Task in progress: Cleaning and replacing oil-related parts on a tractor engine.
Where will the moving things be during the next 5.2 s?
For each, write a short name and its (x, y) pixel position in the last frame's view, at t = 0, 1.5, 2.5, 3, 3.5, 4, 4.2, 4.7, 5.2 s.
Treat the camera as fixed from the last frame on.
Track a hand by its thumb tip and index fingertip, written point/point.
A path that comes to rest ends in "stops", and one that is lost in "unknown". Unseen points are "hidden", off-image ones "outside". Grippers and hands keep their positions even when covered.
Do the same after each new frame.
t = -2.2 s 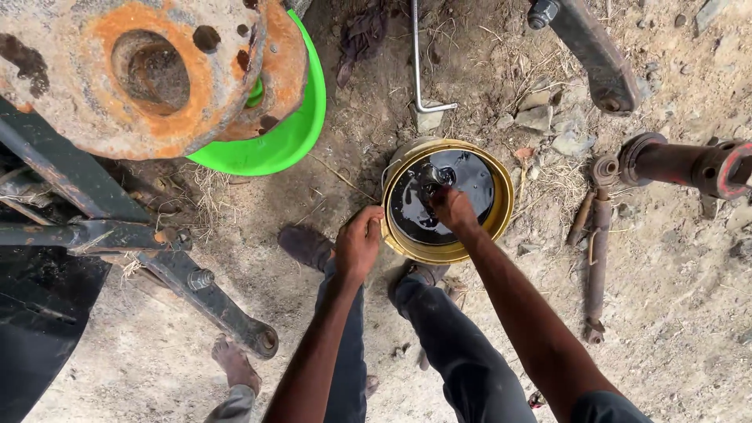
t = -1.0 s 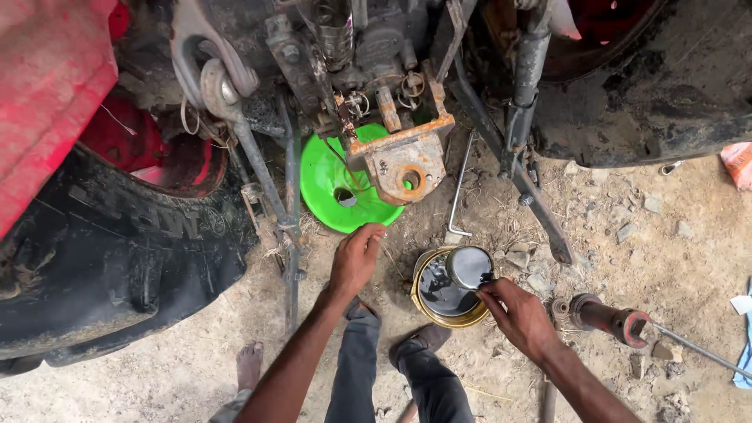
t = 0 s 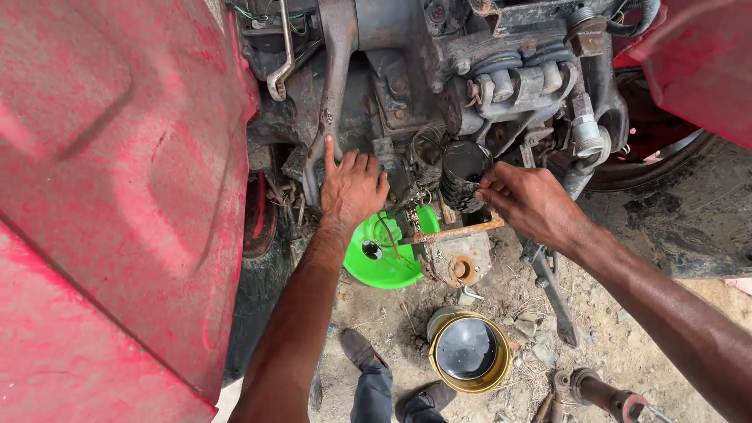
clear cut plastic bottle cup: (465, 176) (475, 196) (468, 193) (456, 178) (444, 176) (472, 212) (505, 293) (473, 389) (478, 375)
left hand: (383, 174)/(366, 161) (384, 178)/(369, 161) (384, 182)/(368, 165) (384, 183)/(370, 166) (382, 187)/(368, 170) (381, 192)/(367, 176) (379, 196)/(365, 182) (421, 313)/(434, 303) (455, 401)/(453, 388)
right hand: (479, 195)/(489, 191) (484, 185)/(498, 195) (489, 169)/(498, 185) (489, 157)/(491, 172) (483, 159)/(485, 171) (498, 236)/(498, 237) (517, 326)/(517, 322) (476, 400)/(476, 404) (487, 392)/(484, 393)

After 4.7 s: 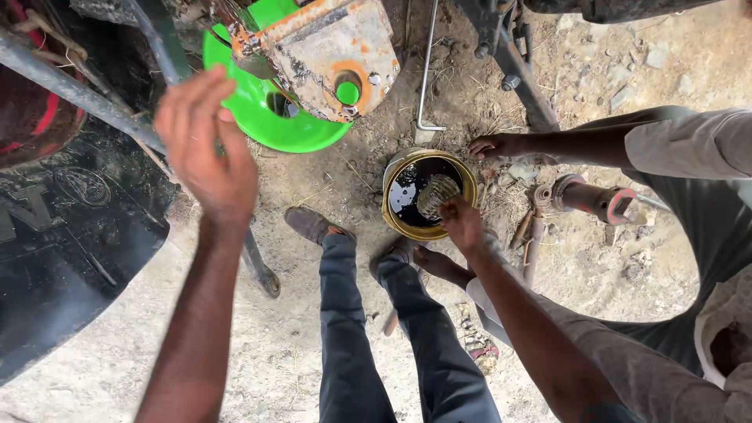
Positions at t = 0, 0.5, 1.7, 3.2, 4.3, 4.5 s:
clear cut plastic bottle cup: (437, 197) (424, 179) outside (391, 80) outside outside
left hand: (222, 110)/(229, 83) (388, 216)/(384, 203) outside (272, 56)/(255, 38) outside outside
right hand: (443, 208)/(443, 211) (438, 194)/(435, 195) outside (398, 95)/(419, 91) outside outside

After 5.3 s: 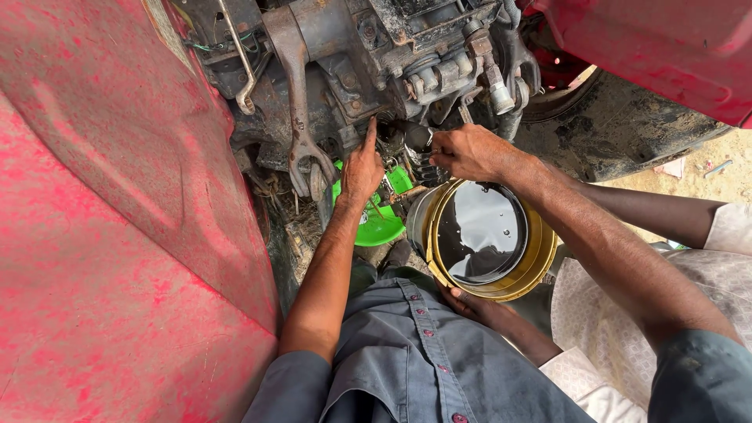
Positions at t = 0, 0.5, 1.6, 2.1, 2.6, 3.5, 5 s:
clear cut plastic bottle cup: (423, 155) (426, 162) (427, 168) (421, 158) (419, 148) (488, 217) (487, 205)
left hand: (376, 155)/(368, 116) (376, 157)/(369, 116) (379, 161)/(370, 117) (376, 163)/(370, 117) (375, 165)/(371, 118) (377, 157)/(369, 116) (374, 166)/(362, 134)
right hand: (433, 161)/(442, 156) (432, 165)/(445, 159) (431, 156)/(444, 159) (432, 144)/(442, 151) (435, 128)/(451, 137) (496, 214)/(502, 213) (495, 234)/(504, 232)

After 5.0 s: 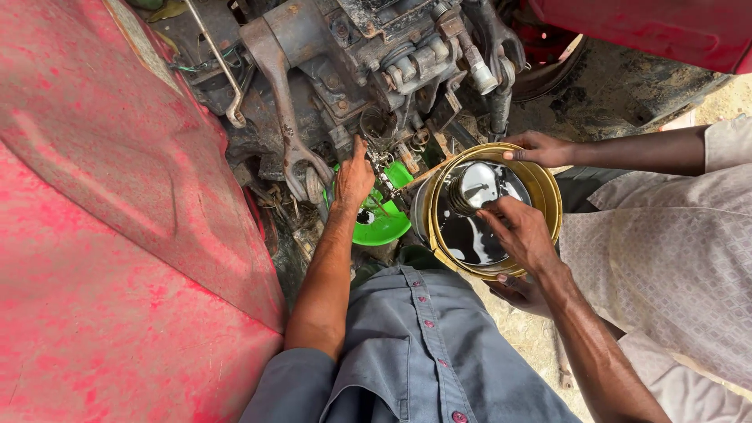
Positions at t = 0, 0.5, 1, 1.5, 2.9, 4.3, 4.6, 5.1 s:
clear cut plastic bottle cup: (472, 188) (414, 138) (407, 134) (408, 129) (412, 137) (416, 141) (413, 136) (417, 125)
left hand: (366, 160)/(351, 129) (358, 179)/(370, 140) (356, 181)/(371, 139) (358, 181)/(372, 140) stops
right hand: (481, 216)/(490, 214) (430, 160)/(439, 156) (419, 147)/(427, 140) (423, 140)/(432, 131) (420, 140)/(424, 141) (410, 133)/(430, 124) (407, 125)/(428, 119) (406, 108)/(426, 109)

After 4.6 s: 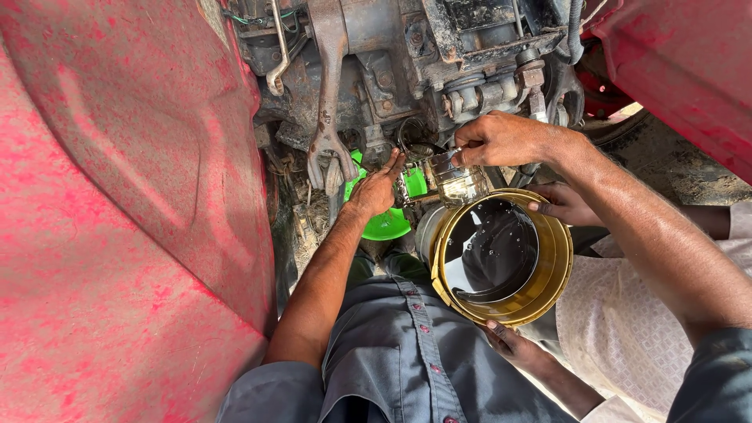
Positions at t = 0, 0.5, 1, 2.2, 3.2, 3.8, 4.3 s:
clear cut plastic bottle cup: (457, 175) (463, 164) (482, 186) (471, 228) (509, 234) (503, 227) (471, 183)
left hand: (380, 194)/(402, 154) (384, 195)/(407, 154) (388, 189)/(409, 151) (393, 180)/(396, 142) (396, 181)/(401, 144) (393, 184)/(399, 146) (385, 189)/(397, 151)
right hand: (454, 164)/(477, 161) (458, 146)/(477, 148) (492, 210)/(501, 199) (469, 251)/(477, 252) (512, 266)/(523, 263) (509, 259)/(519, 255) (481, 215)/(492, 208)

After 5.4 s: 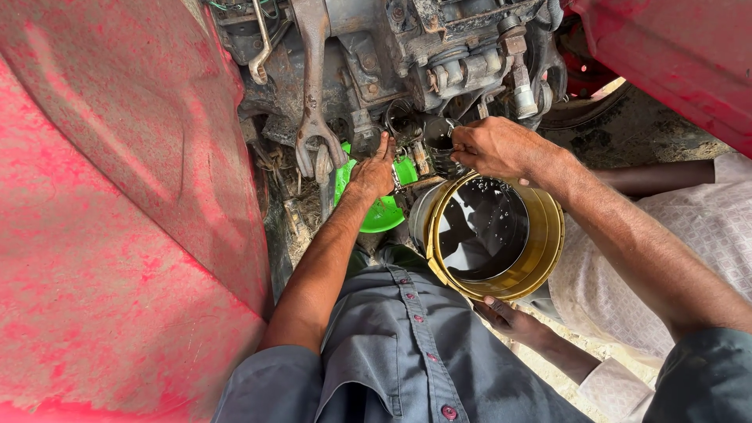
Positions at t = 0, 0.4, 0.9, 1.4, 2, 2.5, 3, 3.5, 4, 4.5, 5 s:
clear cut plastic bottle cup: (447, 150) (445, 156) (444, 159) (446, 159) (447, 149) (450, 143) (450, 139) (444, 137) (501, 205) (473, 234) (471, 229)
right hand: (454, 160)/(466, 151) (468, 165)/(459, 155) (444, 164)/(461, 155) (439, 156)/(463, 149) (432, 143)/(459, 137) (426, 136)/(453, 127) (418, 132)/(453, 121) (415, 128)/(447, 118) (517, 214)/(517, 213) (478, 234)/(478, 227) (468, 222)/(466, 220)

